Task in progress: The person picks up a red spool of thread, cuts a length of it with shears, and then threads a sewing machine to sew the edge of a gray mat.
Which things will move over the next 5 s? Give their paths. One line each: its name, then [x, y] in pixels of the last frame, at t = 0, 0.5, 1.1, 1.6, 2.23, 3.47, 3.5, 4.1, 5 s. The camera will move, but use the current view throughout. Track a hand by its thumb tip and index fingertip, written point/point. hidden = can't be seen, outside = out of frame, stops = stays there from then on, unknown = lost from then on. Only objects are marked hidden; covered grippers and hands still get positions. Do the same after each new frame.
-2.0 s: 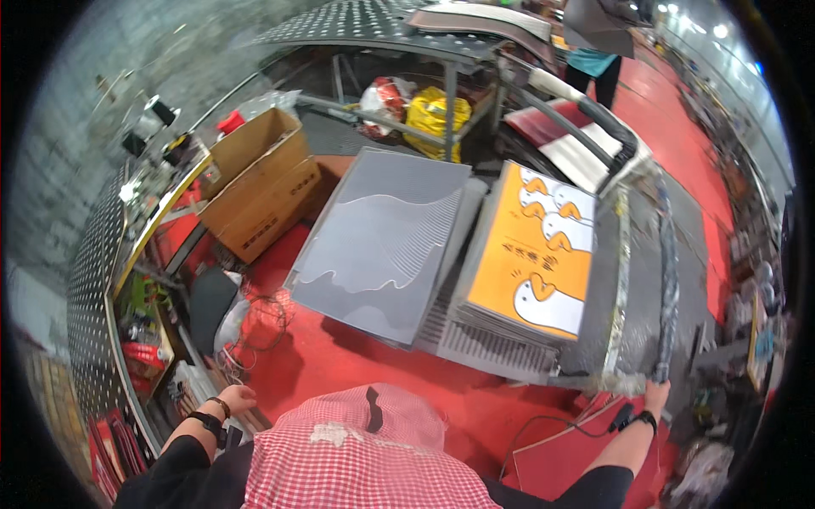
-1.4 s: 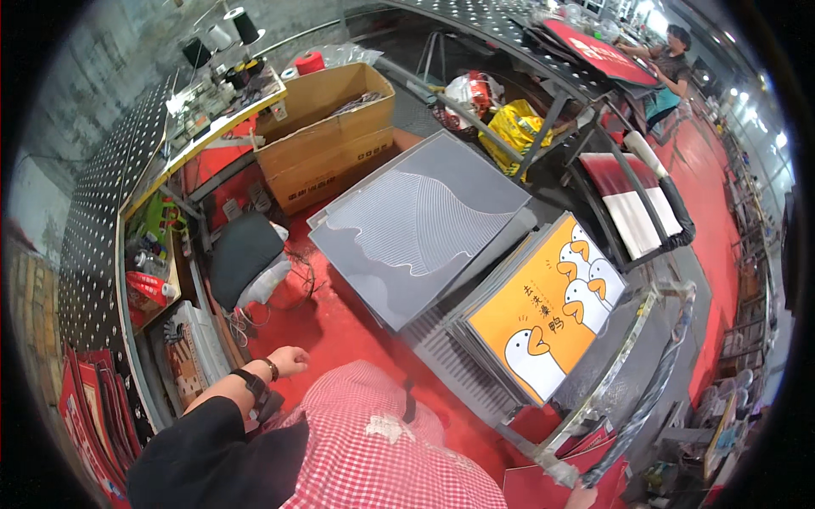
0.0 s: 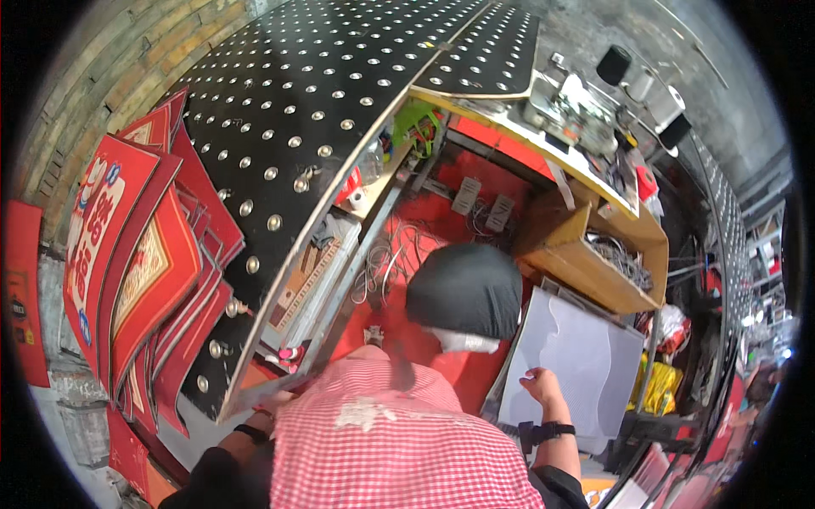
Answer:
small thread snips: hidden hidden hidden [546, 197] [563, 128] hidden hidden [606, 134] [605, 151]
left hand: [309, 399]/[312, 400] [283, 324]/[281, 322] [387, 217]/[381, 216] [413, 216]/[406, 211] [529, 84]/[533, 77] [533, 84]/[539, 77] [532, 80]/[538, 74] [542, 101]/[543, 91] [532, 92]/[535, 92]
right hand: [524, 381]/[531, 375] [505, 319]/[507, 321] [550, 217]/[552, 222] [544, 198]/[542, 197] [557, 125]/[560, 123] [565, 109]/[565, 103] [565, 110]/[565, 105] [594, 123]/[596, 130] [598, 147]/[598, 153]

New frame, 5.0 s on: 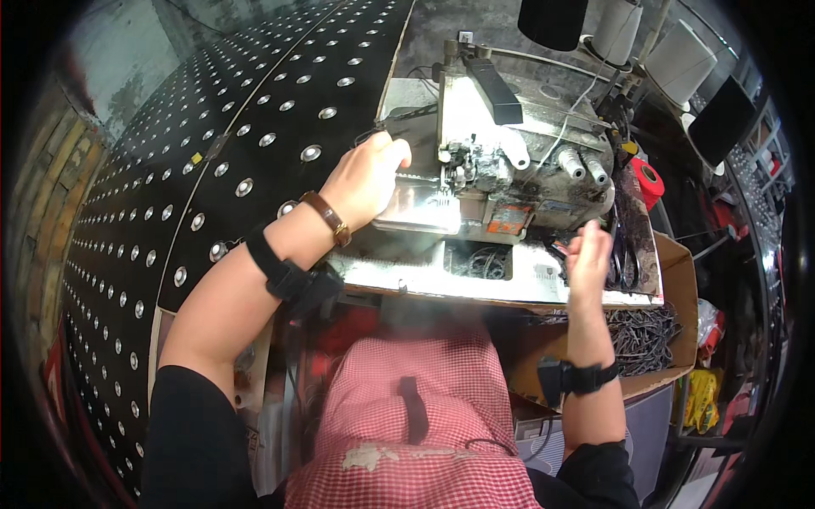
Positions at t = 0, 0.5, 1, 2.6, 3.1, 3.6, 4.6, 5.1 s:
small thread snips: [596, 227] [445, 205] [444, 202] [440, 213] [447, 199] [484, 240] [522, 157] [534, 162]
left hand: [391, 168]/[399, 164] [367, 214]/[388, 207] [368, 215]/[388, 209] [417, 175]/[411, 182] [402, 171]/[397, 179] [297, 145]/[297, 140] [347, 197]/[339, 198] [347, 211]/[341, 209]
right hand: [580, 224]/[582, 232] [445, 211]/[464, 207] [445, 210]/[463, 205] [438, 219]/[451, 213] [437, 199]/[457, 191] [473, 240]/[489, 234] [509, 164]/[534, 169] [512, 162]/[531, 172]

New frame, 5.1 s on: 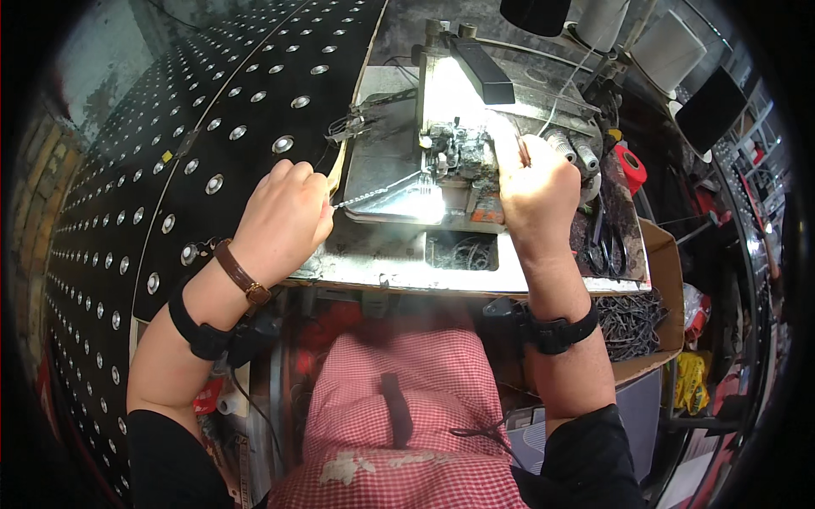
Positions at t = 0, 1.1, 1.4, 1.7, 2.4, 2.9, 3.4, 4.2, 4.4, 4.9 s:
small thread snips: [520, 148] [377, 288] [371, 298] [400, 259] hidden hidden hidden hidden [412, 343] [470, 326]
gray thread chain: [369, 195] [394, 219] [385, 225] [373, 227] [312, 304] [292, 367] [304, 329] [320, 243] [300, 225] [333, 250]
left hand: [322, 205]/[315, 203] [385, 182]/[378, 183] [385, 182]/[377, 191] [383, 190]/[373, 192] [350, 211]/[363, 209] [337, 273]/[371, 253] [287, 264]/[328, 258] [366, 171]/[356, 181] [269, 103]/[265, 115] [381, 150]/[345, 162]
right hand: [496, 148]/[516, 158] [388, 257]/[376, 237] [381, 274]/[363, 247] [389, 237]/[381, 208] [326, 376]/[293, 357] [287, 487]/[271, 480] [258, 459]/[248, 459] [333, 395]/[284, 360] [409, 359]/[390, 297] [443, 324]/[437, 292]

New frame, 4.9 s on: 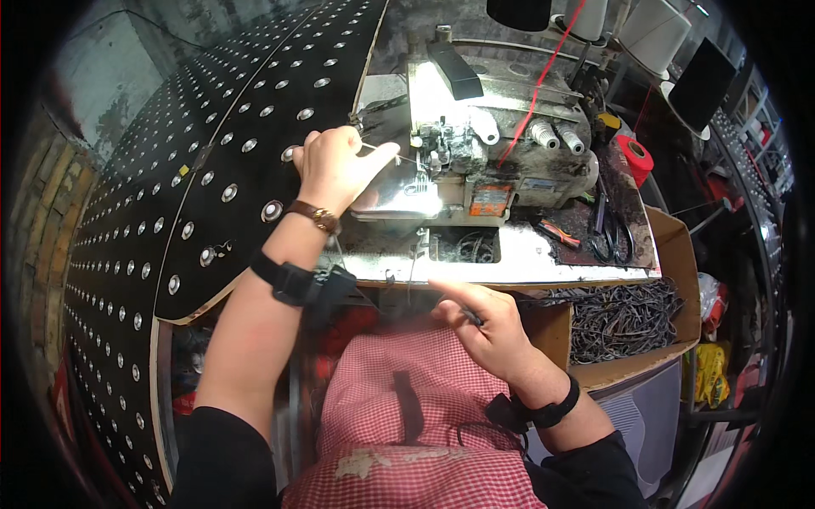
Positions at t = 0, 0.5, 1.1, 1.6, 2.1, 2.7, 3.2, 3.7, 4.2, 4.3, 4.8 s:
small thread snips: [469, 314] [480, 313] [456, 283] [329, 329] [440, 347] [523, 244] [576, 163] hidden hidden hidden hidden
gray thread chain: [339, 248] [359, 243] [342, 248] [310, 323] [345, 323] [347, 320] [404, 249] [354, 293] [380, 300] [400, 321] [571, 324]
red thread chain: hidden hidden [358, 190] [309, 269] [362, 252] [349, 242] [387, 204] [387, 206] [387, 206] [387, 206] [393, 187]
left hand: [380, 154]/[347, 167] [387, 140]/[380, 131] [305, 212]/[304, 214] [296, 323]/[274, 315] [328, 312]/[310, 295] [333, 303]/[320, 282] [409, 254]/[402, 255] [334, 295]/[325, 306] [342, 294]/[348, 292] [363, 296]/[365, 291] [385, 204]/[380, 191]
right hand: [443, 313]/[436, 283] [458, 307]/[446, 287] [457, 279]/[433, 276] [303, 303]/[285, 302] [407, 318]/[391, 314] [369, 322]/[361, 328] [544, 145]/[545, 150] [396, 263]/[381, 259] [381, 326]/[368, 327] [426, 370]/[431, 381] [666, 319]/[678, 304]

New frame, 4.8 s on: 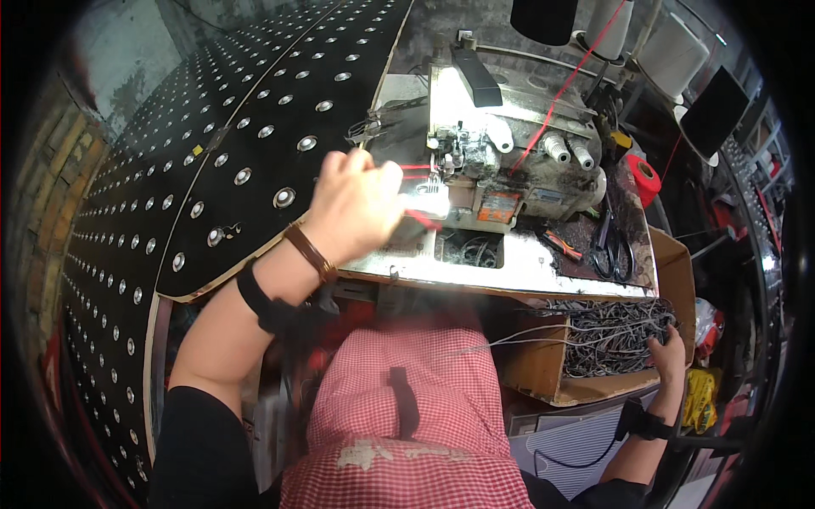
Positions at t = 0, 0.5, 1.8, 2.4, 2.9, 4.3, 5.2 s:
gray thread chain: [567, 335] [518, 340] [518, 340] [518, 340] [518, 340] [518, 340] hidden
red thread chain: [407, 185] [415, 161] [386, 150] [386, 150] [414, 159] [396, 148] [396, 148]
left hand: [397, 201]/[393, 188] [407, 205]/[402, 193] [374, 121]/[368, 114] [375, 103]/[368, 103] [412, 140]/[404, 138] [189, 209]/[301, 176] [257, 436]/[239, 426]
right hand: [660, 338]/[672, 323] [602, 313]/[614, 294] [563, 313]/[573, 315] [426, 265]/[426, 233] [424, 200]/[426, 180] [584, 210]/[606, 205] [426, 348]/[424, 315]

